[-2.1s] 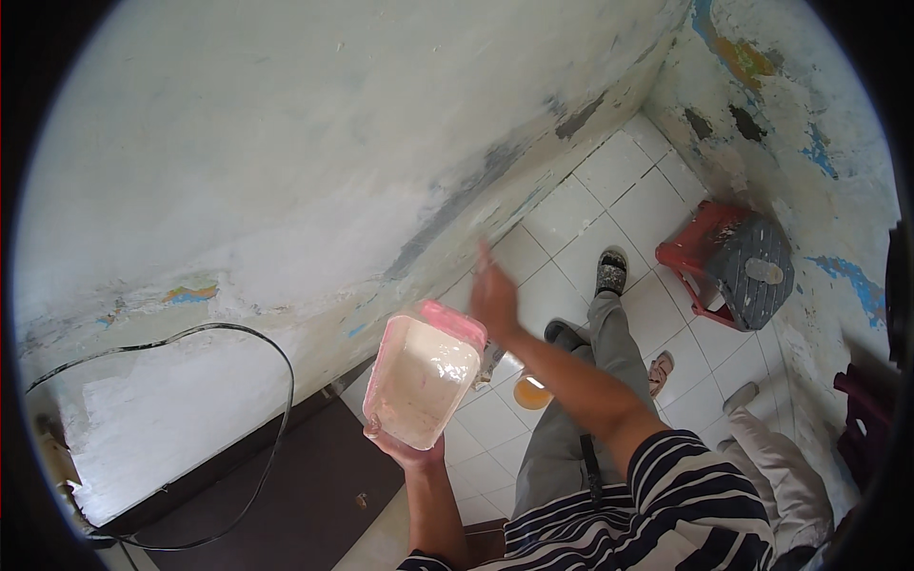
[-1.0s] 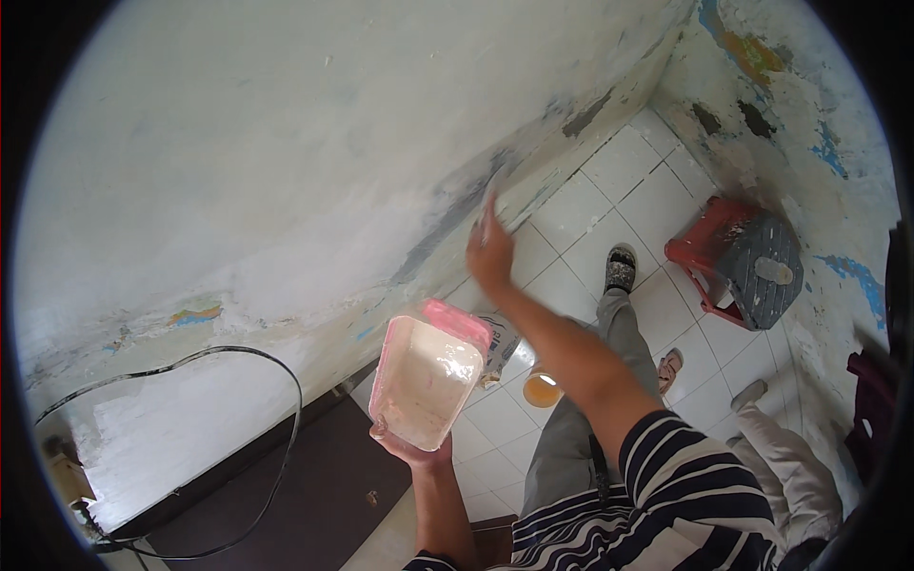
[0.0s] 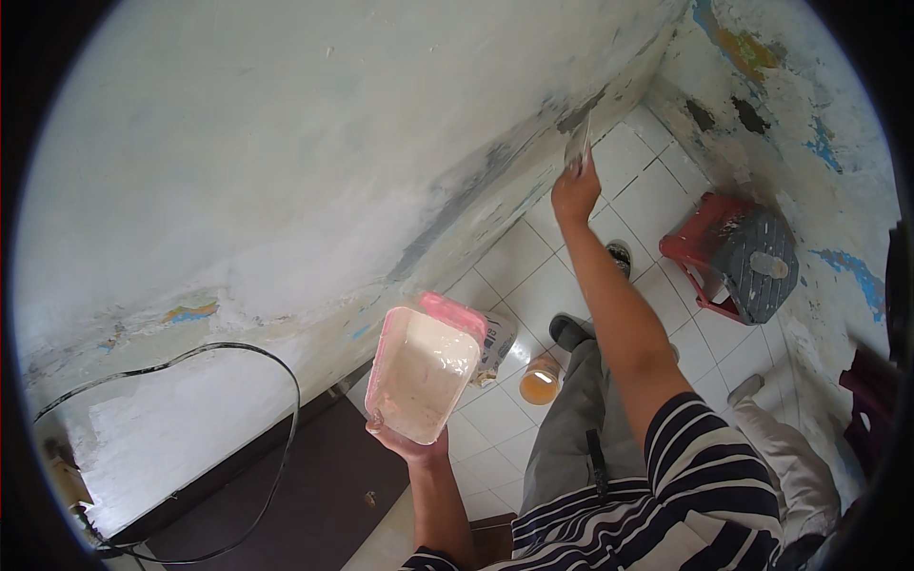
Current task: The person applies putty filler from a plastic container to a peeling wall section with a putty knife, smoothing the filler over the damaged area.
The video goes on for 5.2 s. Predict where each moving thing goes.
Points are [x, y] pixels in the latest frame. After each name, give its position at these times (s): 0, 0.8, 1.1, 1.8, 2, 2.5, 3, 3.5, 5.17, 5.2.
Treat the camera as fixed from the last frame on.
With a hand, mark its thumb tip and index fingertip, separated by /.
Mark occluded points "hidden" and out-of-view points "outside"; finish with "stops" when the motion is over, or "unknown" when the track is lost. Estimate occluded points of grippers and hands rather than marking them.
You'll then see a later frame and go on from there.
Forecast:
pink plastic putty container: [424, 370] [440, 367] [444, 363] [449, 369] [456, 373] [452, 368] [446, 361] [502, 303] [690, 212] [695, 209]
red putty knife: [578, 143] [545, 145] [583, 149] [610, 101] [562, 116] [600, 108] [496, 246] [632, 201] hidden hidden
left hand: [376, 417]/[383, 362] [381, 418]/[402, 356] [392, 411]/[403, 350] [397, 420]/[406, 360] [401, 419]/[411, 363] [390, 418]/[412, 357] [384, 413]/[404, 353] [439, 352]/[454, 304] [562, 289]/[574, 260] [571, 284]/[580, 257]
right hand: [570, 163]/[585, 142] [537, 179]/[543, 149] [583, 182]/[587, 152] [616, 134]/[620, 107] [564, 160]/[564, 122] [609, 142]/[609, 114] [508, 256]/[495, 230] [669, 246]/[650, 204] unknown

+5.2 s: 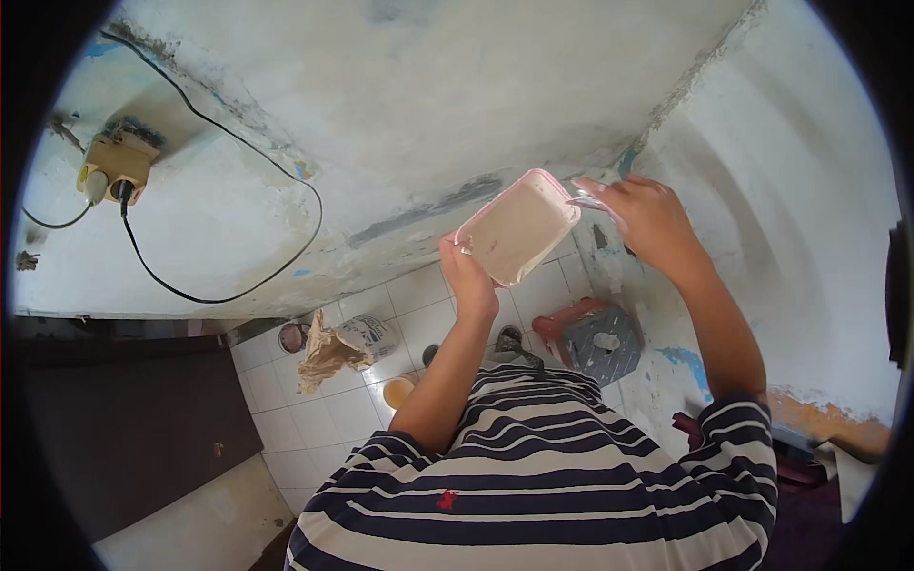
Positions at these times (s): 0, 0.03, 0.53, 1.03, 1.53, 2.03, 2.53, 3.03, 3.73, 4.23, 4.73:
pink plastic putty container: [517, 228] [520, 228] [536, 249] [526, 278] [514, 275] [506, 262] [422, 288] [372, 296] [355, 308] [358, 304] [366, 308]
red putty knife: [591, 204] [589, 204] [567, 245] [568, 271] [559, 269] [563, 246] [515, 245] [505, 218] [490, 206] [453, 206] [434, 208]
left hand: [460, 235]/[468, 232] [464, 236]/[470, 232] [498, 245]/[504, 244] [507, 259]/[514, 262] [501, 252]/[506, 258] [474, 249]/[481, 251] [370, 292]/[383, 289] [331, 303]/[352, 284] [318, 313]/[335, 295] [323, 310]/[338, 290] [331, 314]/[346, 293]
right hand: [620, 210]/[595, 183] [615, 203]/[587, 178] [573, 244]/[562, 233] [553, 251]/[539, 249] [549, 250]/[532, 249] [568, 226]/[548, 217] [545, 246]/[530, 234] [498, 227]/[510, 215] [475, 212]/[497, 202] [442, 211]/[465, 199] [421, 223]/[442, 206]

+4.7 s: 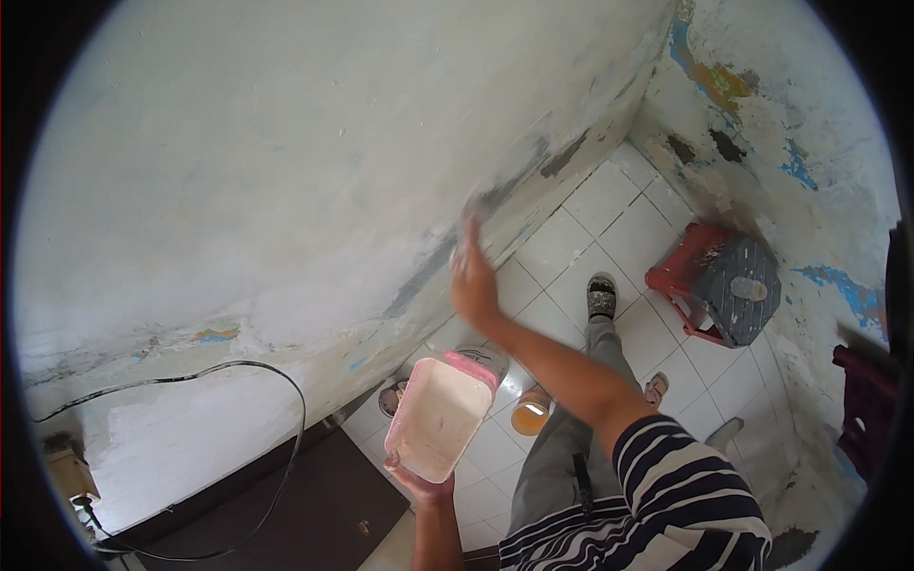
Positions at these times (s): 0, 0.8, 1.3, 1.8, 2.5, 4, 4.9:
red putty knife: [468, 227] [557, 163] [501, 261] [496, 296] [514, 255] [435, 288] [517, 249]
right hand: [461, 256]/[476, 219] [541, 183]/[568, 153] [486, 279]/[505, 244] [489, 314]/[499, 280] [498, 271]/[522, 236] [440, 316]/[439, 283] [497, 265]/[521, 238]

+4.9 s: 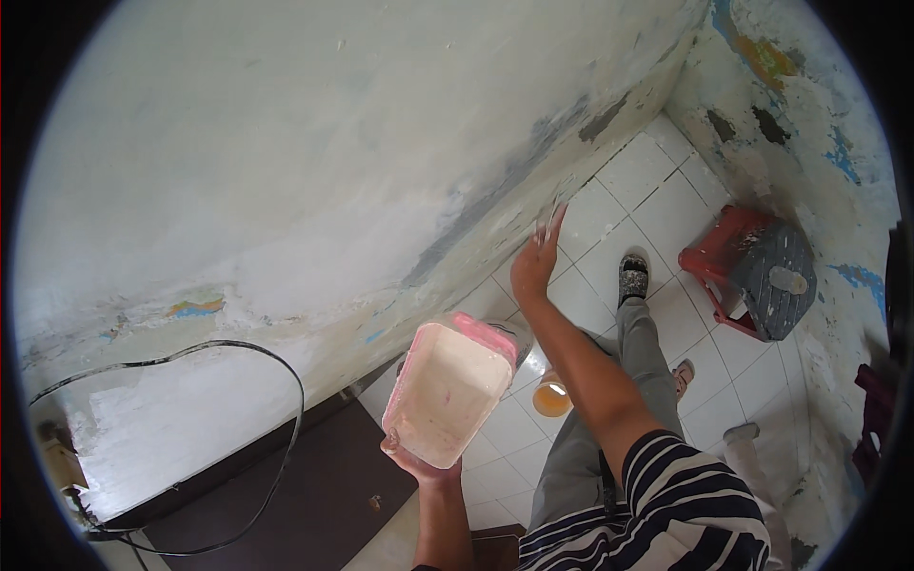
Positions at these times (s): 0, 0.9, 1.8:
pink plastic putty container: [448, 391] [559, 367] [728, 273]
red putty knife: [551, 217] [763, 258] [829, 362]
left hand: [390, 437]/[405, 383] [462, 408]/[486, 380] [603, 350]/[619, 321]
right hand: [529, 234]/[555, 205] [803, 291]/[791, 259] [844, 390]/[820, 416]

